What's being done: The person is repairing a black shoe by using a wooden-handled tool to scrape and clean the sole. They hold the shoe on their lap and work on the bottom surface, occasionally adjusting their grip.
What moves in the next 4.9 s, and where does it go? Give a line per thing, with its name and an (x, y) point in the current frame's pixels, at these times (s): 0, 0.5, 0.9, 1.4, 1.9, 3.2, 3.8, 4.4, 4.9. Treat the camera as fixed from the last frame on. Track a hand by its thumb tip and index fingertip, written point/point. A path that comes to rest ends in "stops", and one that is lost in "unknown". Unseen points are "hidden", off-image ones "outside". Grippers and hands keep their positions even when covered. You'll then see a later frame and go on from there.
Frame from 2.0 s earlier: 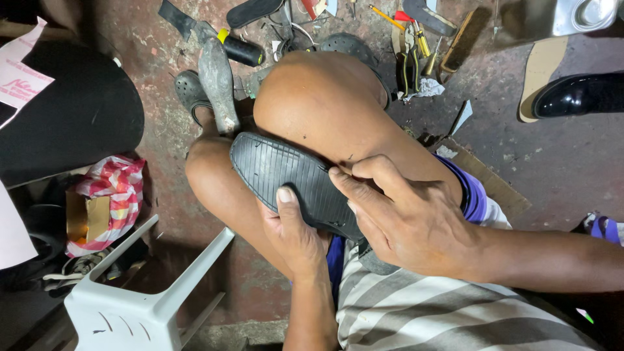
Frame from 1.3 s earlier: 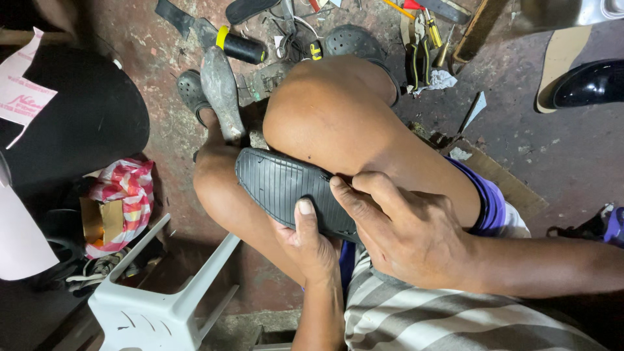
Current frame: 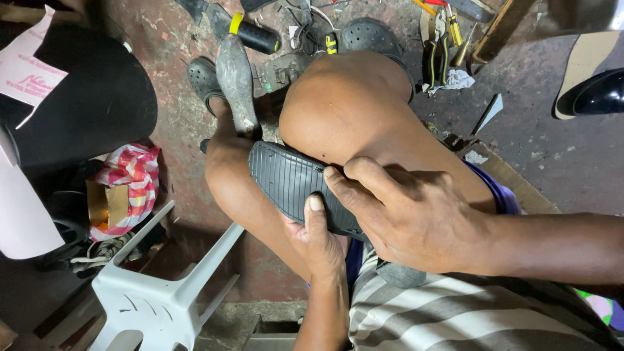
black heeled shoe with ribbed sole: (314, 195) (298, 205) (325, 241) (345, 250) (334, 259) outside (275, 328) (207, 255) (204, 278)
wooden-handled scraping tool: (343, 173) (361, 191) (378, 210) (410, 274) (413, 275) (248, 340) outside (290, 282) (276, 288)
left hand: (315, 203)/(274, 176) (315, 210)/(292, 184) (298, 248)/(289, 208) (313, 251)/(292, 211) (308, 259)/(278, 219) outside/(229, 317) outside/(266, 301) (198, 277)/(204, 235) (171, 288)/(173, 243)
right hand: (357, 210)/(332, 175) (301, 211)/(283, 174) (369, 215)/(348, 188) (403, 276)/(384, 249) (408, 283)/(385, 252) outside/(229, 319) outside/(229, 345) (279, 302)/(269, 268) (271, 303)/(257, 274)

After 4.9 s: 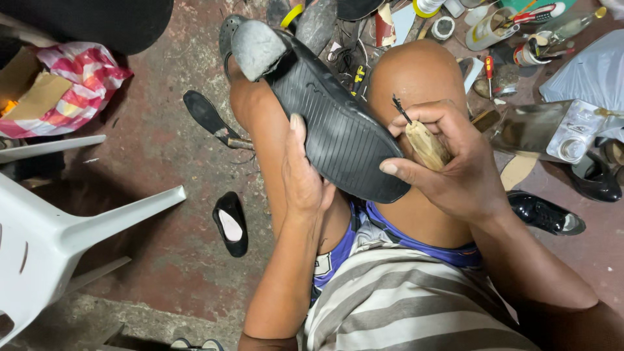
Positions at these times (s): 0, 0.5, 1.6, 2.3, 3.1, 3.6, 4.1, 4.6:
black heeled shoe with ribbed sole: (322, 115) (332, 121) (329, 135) (334, 139) (330, 132) (329, 126) stops
wooden-handled scraping tool: (421, 139) (398, 193) hidden hidden hidden (373, 193) stops
left hand: (274, 108)/(286, 74) (307, 131)/(340, 140) (306, 145)/(333, 133) (309, 151)/(325, 135) (301, 151)/(317, 131) (306, 147)/(308, 131) (303, 146)/(302, 134) (302, 144)/(300, 132)
right hand: (388, 165)/(406, 121) (389, 198)/(387, 174) (396, 220)/(382, 190) (384, 212)/(374, 188) (374, 209)/(365, 187) (365, 201)/(360, 180) (361, 200)/(353, 180) (358, 200)/(350, 177)

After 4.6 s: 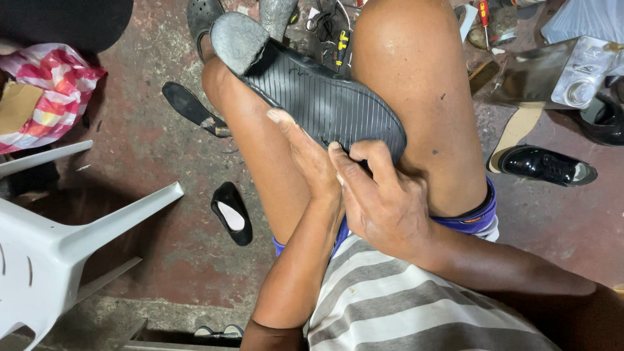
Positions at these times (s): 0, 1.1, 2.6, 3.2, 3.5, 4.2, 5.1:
black heeled shoe with ribbed sole: (308, 92) (306, 103) (308, 107) (302, 101) (300, 98) (288, 98) (267, 114)
wooden-handled scraping tool: (359, 164) (394, 184) hidden hidden hidden (323, 166) (328, 172)
left hand: (280, 116)/(280, 104) (272, 125)/(316, 104) (280, 130)/(295, 107) (273, 129)/(293, 106) (268, 128)/(292, 106) (260, 131)/(273, 113) (238, 150)/(277, 110)
right hand: (347, 173)/(334, 147) (382, 180)/(368, 156) (355, 183)/(342, 160) (342, 175)/(328, 151) (332, 172)/(318, 149) (315, 176)/(293, 150) (322, 172)/(306, 151)

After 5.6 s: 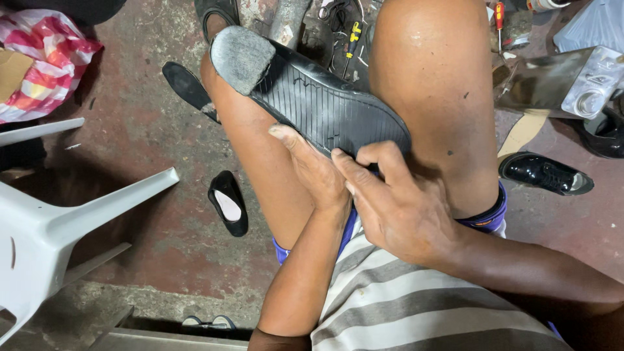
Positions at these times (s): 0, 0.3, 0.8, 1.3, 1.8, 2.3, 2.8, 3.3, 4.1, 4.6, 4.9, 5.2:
black heeled shoe with ribbed sole: (310, 99) (305, 94) (299, 87) (298, 83) (301, 83) (306, 88) (309, 111) (323, 128) (314, 153) (329, 133) (329, 133) hidden
wooden-handled scraping tool: (365, 171) (353, 169) (333, 156) (330, 153) (332, 152) (360, 165) (387, 183) (484, 130) (497, 39) (439, 32) (407, 34) (397, 36)
left hand: (281, 134)/(293, 114) (280, 135)/(286, 113) (273, 124)/(286, 108) (268, 119)/(310, 114) (281, 117)/(312, 111) (286, 125)/(321, 104) (278, 141)/(319, 104) (279, 149)/(322, 109) (299, 140)/(312, 153) (280, 116)/(281, 100) (299, 60)/(285, 35) (275, 43)/(286, 31)
right hand: (356, 188)/(338, 158) (345, 185)/(324, 152) (329, 174)/(306, 139) (323, 172)/(304, 135) (320, 170)/(304, 131) (351, 161)/(339, 134) (364, 179)/(365, 154) (444, 138)/(451, 101) (507, 47)/(471, 35) (447, 33)/(426, 14) (398, 39)/(382, 18) (384, 43)/(368, 18)

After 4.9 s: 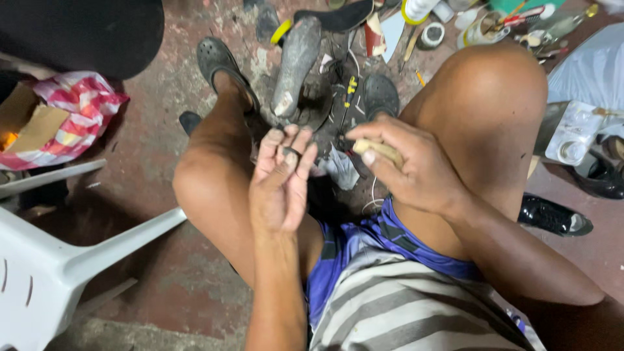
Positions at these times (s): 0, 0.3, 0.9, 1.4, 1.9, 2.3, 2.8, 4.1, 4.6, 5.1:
black heeled shoe with ribbed sole: (320, 195) hidden hidden hidden hidden hidden hidden (336, 176) (339, 185) (343, 144)
wooden-handled scraping tool: (373, 149) (364, 153) (343, 176) (346, 182) (349, 189) (607, 65) hidden (491, 56) (530, 99) (622, 200)
left hand: (289, 159)/(279, 138) (270, 147)/(280, 136) (271, 151)/(294, 158) (279, 153)/(296, 159) (303, 162)/(301, 169) (322, 132)/(328, 128) (374, 122)/(365, 125) (353, 154)/(327, 164) (351, 155)/(344, 163) (352, 151)/(350, 144)
right hand: (367, 153)/(353, 136) (354, 158)/(341, 139) (335, 180)/(315, 162) (336, 182)/(316, 168) (338, 191)/(320, 173) (615, 73)/(612, 40) (463, 62)/(454, 65) (480, 54)/(483, 55) (523, 100)/(514, 94) (620, 209)/(580, 178)

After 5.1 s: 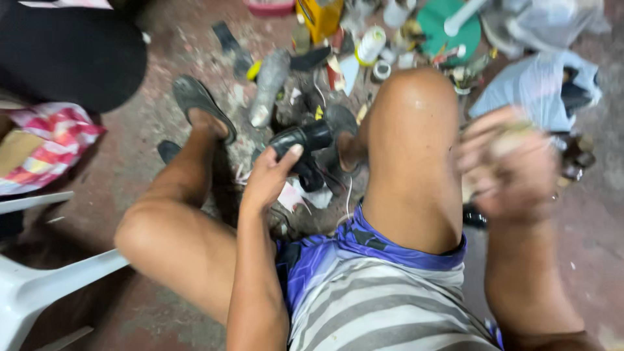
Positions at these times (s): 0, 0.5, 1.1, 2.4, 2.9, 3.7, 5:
black heeled shoe with ribbed sole: (300, 151) (276, 211) (335, 139) (319, 131) (319, 133) (318, 138) (305, 132)
wooden-handled scraping tool: (509, 139) (393, 174) (429, 145) (409, 154) (403, 162) (404, 164) (387, 138)
left hand: (305, 143)/(304, 141) (155, 240)/(171, 191) (334, 157)/(329, 138) (346, 156)/(336, 136) (359, 166)/(347, 143) (342, 157)/(333, 145) (343, 160)/(330, 140)
right hand: (508, 144)/(480, 132) (401, 172)/(363, 165) (411, 151)/(403, 138) (399, 155)/(390, 137) (394, 167)/(389, 146) (398, 170)/(390, 147) (383, 154)/(374, 129)

